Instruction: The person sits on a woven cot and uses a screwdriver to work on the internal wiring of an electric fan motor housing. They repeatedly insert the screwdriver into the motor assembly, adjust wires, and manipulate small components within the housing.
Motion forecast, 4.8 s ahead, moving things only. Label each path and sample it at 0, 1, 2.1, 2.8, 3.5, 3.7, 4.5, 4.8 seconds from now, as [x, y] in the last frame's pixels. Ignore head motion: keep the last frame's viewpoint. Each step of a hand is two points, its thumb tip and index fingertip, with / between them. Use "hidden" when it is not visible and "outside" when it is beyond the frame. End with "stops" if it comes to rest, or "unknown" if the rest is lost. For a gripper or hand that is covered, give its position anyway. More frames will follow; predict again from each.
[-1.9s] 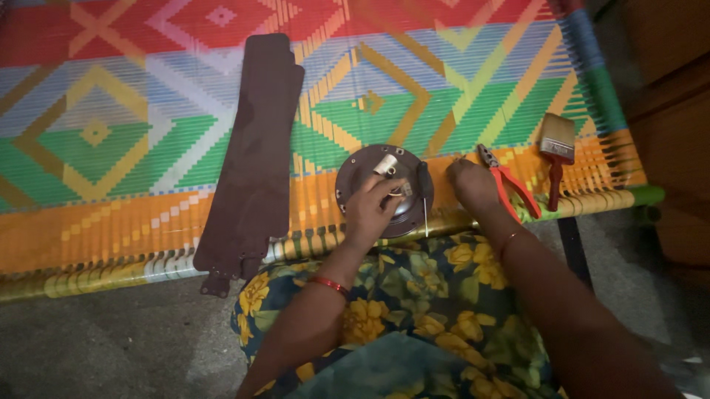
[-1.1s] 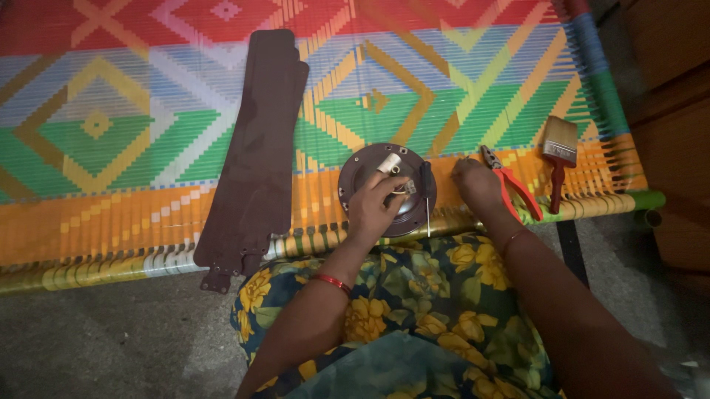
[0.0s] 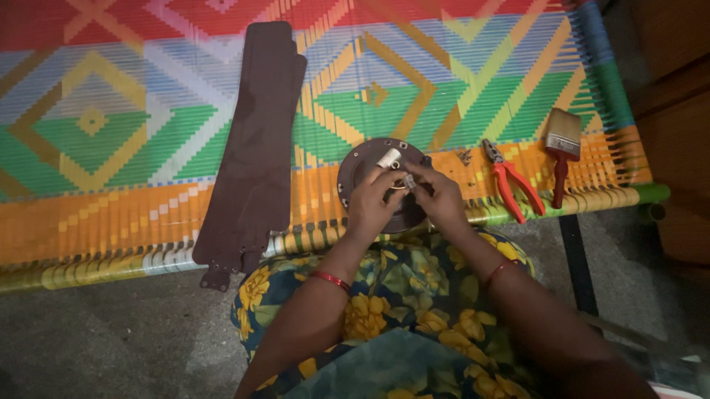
right hand: [416, 188]/[410, 165] [409, 185]/[410, 173] [414, 191]/[414, 173] [415, 189]/[415, 171] [412, 191]/[413, 175] [412, 191]/[414, 175] [418, 187]/[419, 168] [430, 183]/[427, 173]

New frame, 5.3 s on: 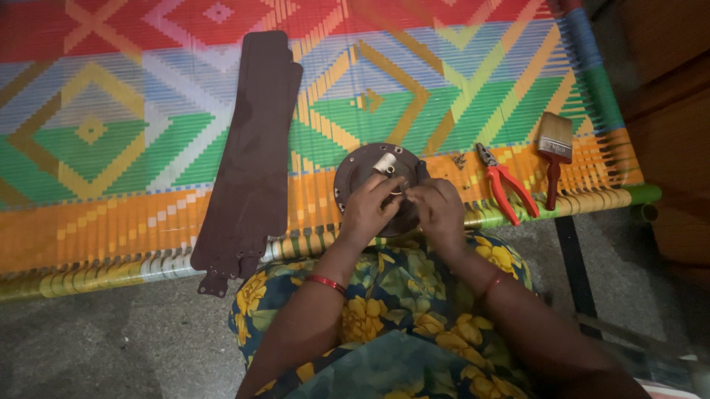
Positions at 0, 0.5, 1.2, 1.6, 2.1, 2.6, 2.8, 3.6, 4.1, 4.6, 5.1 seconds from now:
black-handled screwdriver: [422, 171] [422, 171] [422, 171] [422, 171] [422, 171] [422, 171] [422, 171] [422, 171] [421, 188] [445, 169] [447, 168]
right hand: [418, 197]/[415, 192] [411, 196]/[408, 190] [414, 198]/[406, 187] [412, 200]/[405, 186] [420, 196]/[415, 189] [418, 209]/[405, 194] [417, 208]/[405, 193] [432, 192]/[426, 180] [419, 190]/[431, 168] [442, 175]/[453, 159] [453, 172]/[467, 148]

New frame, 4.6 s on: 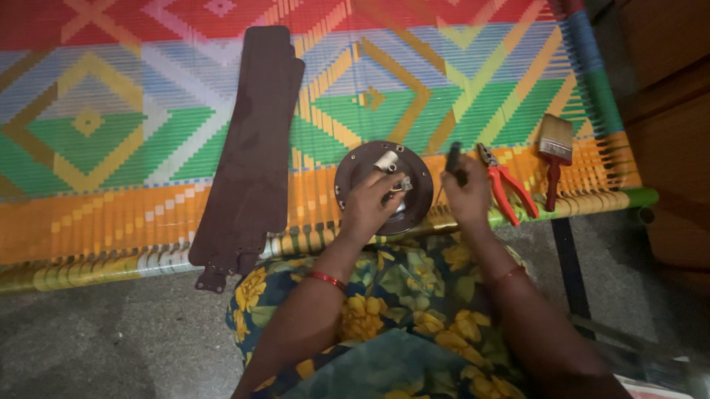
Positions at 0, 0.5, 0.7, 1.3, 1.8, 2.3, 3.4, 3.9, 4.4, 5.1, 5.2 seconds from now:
black-handled screwdriver: [450, 166] [459, 163] [449, 168] [433, 178] [434, 177] [434, 179] [425, 178] [423, 180] [422, 180] [418, 181] [417, 183]
right hand: [444, 174]/[455, 157] [456, 170]/[471, 146] [446, 177]/[460, 151] [432, 184]/[444, 170] [435, 187]/[448, 168] [437, 188]/[445, 171] [435, 185]/[456, 156] [432, 188]/[450, 162] [433, 188]/[453, 162] [431, 189]/[447, 165] [427, 189]/[442, 165]

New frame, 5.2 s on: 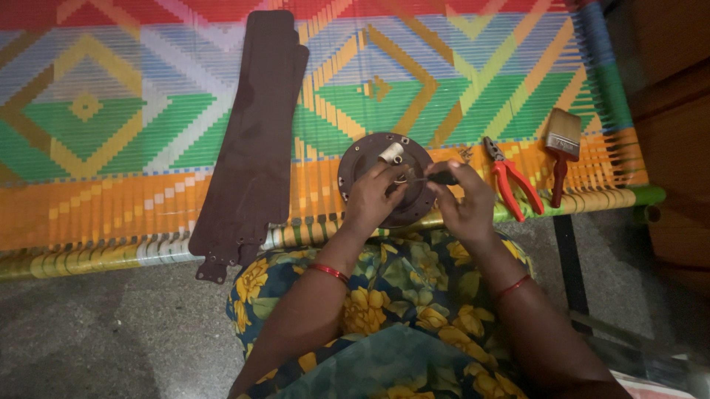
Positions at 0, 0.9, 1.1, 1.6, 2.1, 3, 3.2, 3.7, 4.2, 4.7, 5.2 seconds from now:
black-handled screwdriver: [436, 177] [430, 184] [431, 184] [433, 184] [432, 184] [430, 183] [429, 186] [431, 180] [444, 170] [441, 172] [474, 165]
right hand: [431, 183]/[449, 158] [422, 191]/[430, 170] [419, 192]/[434, 170] [416, 193]/[438, 170] [414, 195]/[431, 169] [420, 192]/[426, 170] [410, 200]/[424, 173] [416, 189]/[427, 174] [441, 168]/[448, 166] [429, 176]/[440, 170] [496, 149]/[495, 147]

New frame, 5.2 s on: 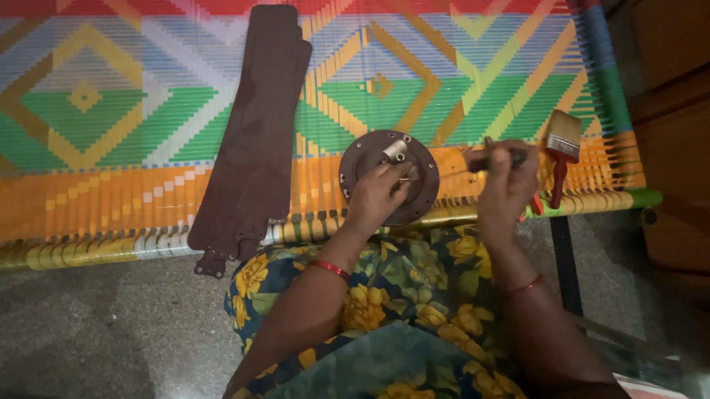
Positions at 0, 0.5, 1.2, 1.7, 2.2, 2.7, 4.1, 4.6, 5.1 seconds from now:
black-handled screwdriver: [477, 165] [426, 177] [428, 178] [428, 178] [428, 179] [427, 179] [443, 177] [443, 179] [435, 182]
left hand: [408, 185]/[409, 164] [408, 186]/[407, 163] [405, 181]/[399, 175] [406, 183]/[403, 165] stops
right hand: [500, 150]/[498, 148] [417, 179]/[415, 159] [417, 180]/[415, 162] [418, 182]/[414, 164] [416, 182]/[415, 165] [416, 181]/[413, 163] [453, 185]/[461, 167] [450, 184]/[451, 168] [449, 191]/[435, 173]

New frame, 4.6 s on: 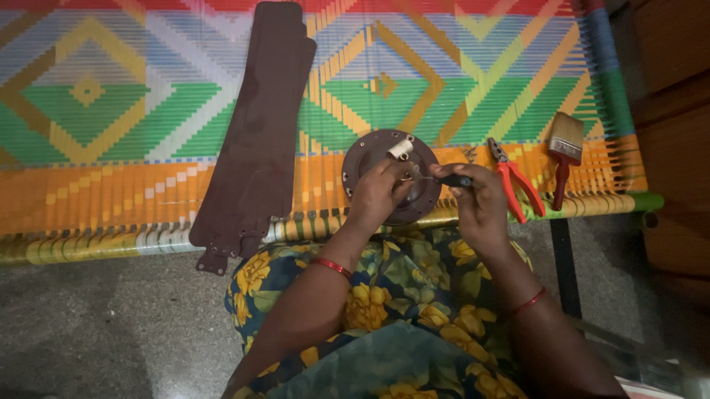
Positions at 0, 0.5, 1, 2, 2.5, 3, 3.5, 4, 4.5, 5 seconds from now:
black-handled screwdriver: [446, 180] [438, 182] [437, 175] [434, 182] [430, 183] [427, 182] [428, 180] [427, 182] [429, 184] [443, 174]
right hand: [453, 185]/[454, 169] [452, 192]/[439, 174] [423, 188]/[429, 158] [432, 190]/[431, 168] [435, 188]/[432, 170] [430, 190]/[413, 166] [423, 197]/[425, 176] [434, 193]/[419, 164] [424, 199]/[430, 177] [445, 174]/[461, 161]

